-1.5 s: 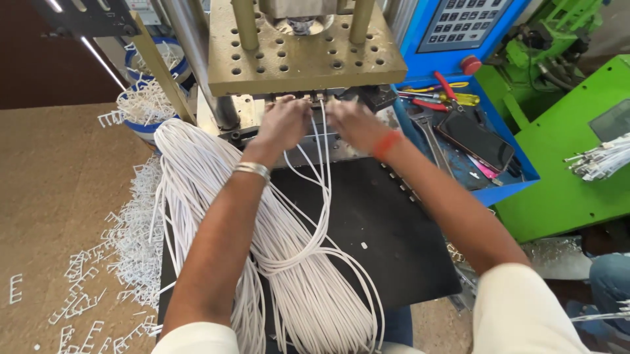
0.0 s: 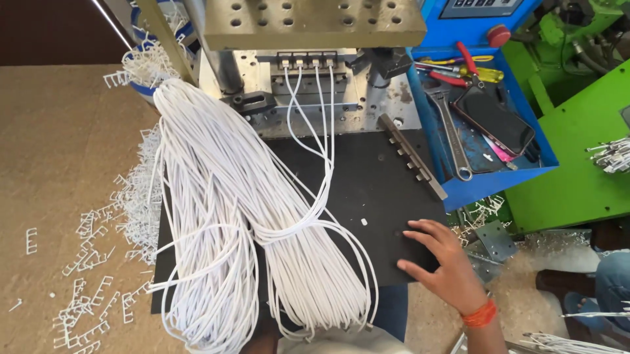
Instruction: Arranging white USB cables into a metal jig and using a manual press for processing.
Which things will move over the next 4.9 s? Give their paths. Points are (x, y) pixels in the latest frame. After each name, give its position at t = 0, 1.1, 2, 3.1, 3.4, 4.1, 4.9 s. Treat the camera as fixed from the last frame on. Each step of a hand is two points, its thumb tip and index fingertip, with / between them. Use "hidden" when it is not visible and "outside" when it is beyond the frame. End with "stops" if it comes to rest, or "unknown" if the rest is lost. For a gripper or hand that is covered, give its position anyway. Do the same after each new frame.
slotted metal jig bar: (412, 157) (397, 158) (403, 177) (403, 177) (403, 177) (407, 170) (412, 180)
bunch of four white USB cables: hidden hidden (344, 264) (416, 243) (421, 251) (385, 251) (386, 230)
right hand: (400, 264)/(407, 234) (411, 191)/(415, 171) (348, 285)/(337, 294) (466, 231)/(430, 215) (466, 226)/(446, 233) (451, 217)/(425, 228) (434, 220)/(412, 218)

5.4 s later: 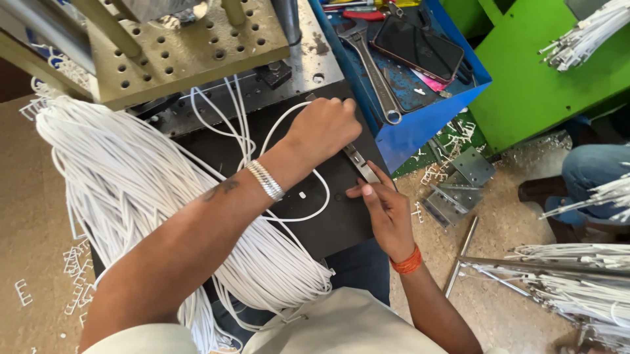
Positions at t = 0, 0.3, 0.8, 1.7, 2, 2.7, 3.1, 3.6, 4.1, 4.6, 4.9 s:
slotted metal jig bar: (352, 155) (354, 161) (350, 165) (330, 162) (330, 162) (330, 162) (330, 162) (330, 162) (353, 161) (359, 170) (362, 177)
bunch of four white USB cables: (323, 197) (323, 196) (339, 208) (333, 233) (333, 233) (334, 285) (373, 212) (358, 218) (344, 220) (345, 225) (342, 228)
left hand: (338, 130)/(336, 128) (340, 139)/(337, 135) (347, 151)/(348, 141) (222, 290)/(208, 289) (219, 292)/(208, 292) (304, 320)/(292, 305) (364, 231)/(356, 233) (368, 174)/(368, 149) (342, 142)/(342, 139) (341, 155)/(335, 157) (364, 153)/(361, 153)
right hand: (365, 186)/(351, 193) (363, 188)/(353, 199) (361, 194)/(358, 197) (333, 236)/(330, 242) (331, 245)/(330, 251) (360, 306)/(345, 291) (419, 210)/(396, 202) (368, 206)/(350, 204) (390, 185)/(372, 200) (376, 194)/(366, 215) (362, 200)/(355, 215)

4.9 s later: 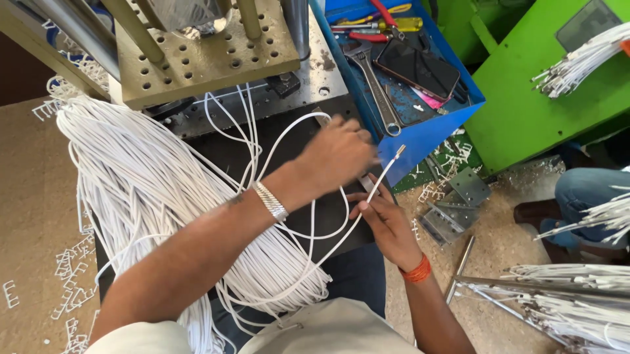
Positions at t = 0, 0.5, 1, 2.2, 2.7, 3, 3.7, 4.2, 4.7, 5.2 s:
slotted metal jig bar: hidden hidden hidden hidden hidden (185, 63) (185, 63) (225, 59) (224, 65) (307, 92)
slotted metal jig bar: (364, 179) (366, 180) (366, 179) (314, 173) stops
bunch of four white USB cables: (252, 143) (252, 143) (252, 143) (258, 136) (260, 143) (258, 141) (261, 139) (257, 133) (250, 123) (47, 348)
bunch of four white USB cables: (343, 228) (326, 230) (326, 232) (295, 240) stops
white plastic molding sprue: hidden hidden hidden hidden hidden (230, 67) (255, 81) (22, 308) hidden hidden
left hand: (367, 158)/(364, 158) (354, 171)/(352, 170) (361, 174)/(360, 170) (245, 113)/(257, 117) (251, 127)/(253, 135) (250, 128)/(251, 135) (251, 126)/(250, 134) (249, 125)/(251, 131) (228, 103)/(246, 110) outside
right hand: (363, 203)/(355, 217) (363, 206)/(352, 213) (363, 207)/(351, 210) (365, 132)/(354, 124) (255, 56)/(243, 45) (245, 60)/(238, 50) (248, 97)/(258, 87) (254, 43)/(248, 32) (257, 54)/(254, 46) (342, 105)/(350, 106)

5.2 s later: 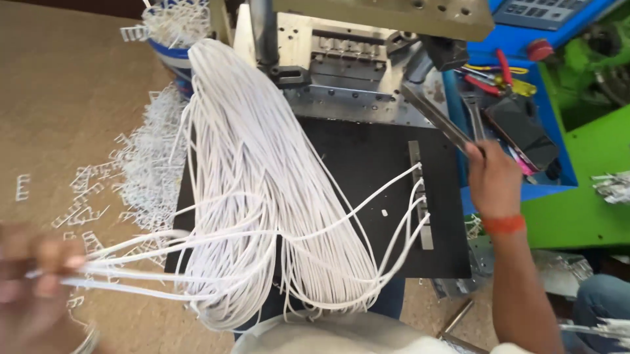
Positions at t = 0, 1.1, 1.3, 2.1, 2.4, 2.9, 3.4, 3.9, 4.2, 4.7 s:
slotted metal jig bar: (440, 121) (446, 171) stops
slotted metal jig bar: (420, 195) (447, 178) (428, 121) (361, 59) (369, 61) (365, 58) (360, 63) (359, 62) (363, 61) (369, 59)
bunch of four white USB cables: (389, 251) (424, 242) (396, 189) (362, 129) (363, 136) (361, 137) (362, 141) (357, 147) stops
left hand: (14, 259)/(44, 253) (429, 214)/(432, 228) (405, 162)/(410, 183) (362, 75)/(343, 103) (360, 63)/(344, 60) (361, 77)/(352, 57) (352, 72)/(350, 56) (339, 74)/(340, 58) (343, 69)/(344, 54) (359, 70)/(356, 52)
right hand: (467, 145)/(470, 148) (473, 199)/(471, 193) (457, 144)/(452, 134) (391, 46)/(386, 30) (388, 45)/(384, 28) (387, 59)/(379, 45) (369, 63)/(381, 51) (367, 54)/(372, 45) (353, 55)/(355, 47) (409, 181)/(405, 160)

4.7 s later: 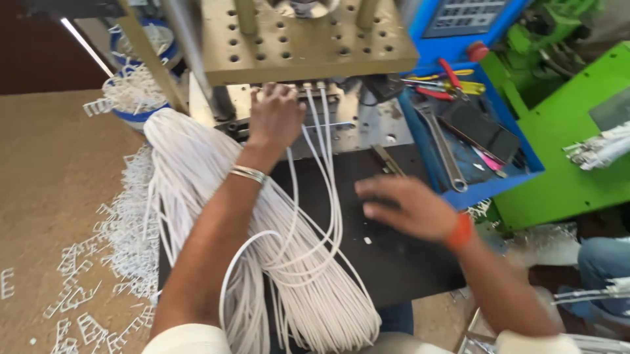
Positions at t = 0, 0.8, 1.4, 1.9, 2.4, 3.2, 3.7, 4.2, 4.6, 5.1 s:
slotted metal jig bar: (390, 164) (390, 164) (390, 164) (390, 164) (390, 164) (390, 164) (390, 164) (390, 164) (390, 164) (404, 210)
slotted metal jig bar: (310, 88) (294, 80) (294, 80) (294, 80) (294, 80) hidden hidden hidden hidden hidden
single white USB cable: (241, 249) (241, 249) (241, 249) (241, 249) (241, 249) (241, 249) (234, 274) (232, 268) (205, 305) (111, 251)
left hand: (301, 103)/(295, 86) (281, 101)/(280, 95) outside (271, 329)/(260, 312) (275, 338)/(274, 327) outside/(242, 330) (253, 328)/(248, 310) (250, 329)/(249, 319) (212, 352)/(214, 334) (69, 290)/(83, 282)
right hand: (366, 207)/(359, 186) (403, 256)/(403, 248) (391, 266)/(391, 251) (421, 301)/(398, 261) (411, 296)/(408, 249) (440, 260)/(443, 236) unknown

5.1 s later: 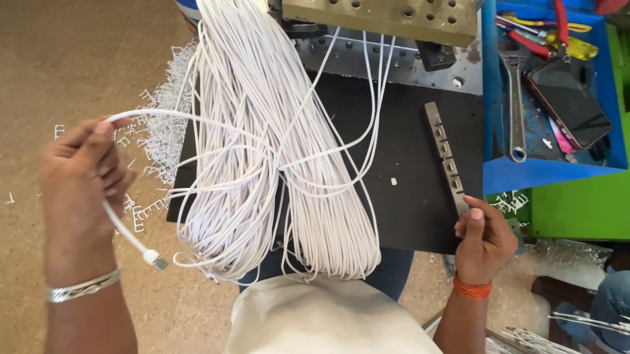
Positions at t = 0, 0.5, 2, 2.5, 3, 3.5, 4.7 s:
single white USB cable: (148, 112) (102, 116) hidden hidden hidden hidden hidden
left hand: (105, 125)/(119, 124) (67, 118)/(76, 116) (289, 243)/(270, 226) (297, 250)/(283, 239) (294, 236)/(280, 233) (292, 234)/(276, 236) (291, 237)/(291, 242)
right hand: (477, 207)/(468, 198) (472, 207)/(463, 201) (417, 217)/(413, 212) (410, 219)/(406, 214) (407, 218)/(404, 213) (403, 218)/(402, 212) (401, 215)/(399, 211)

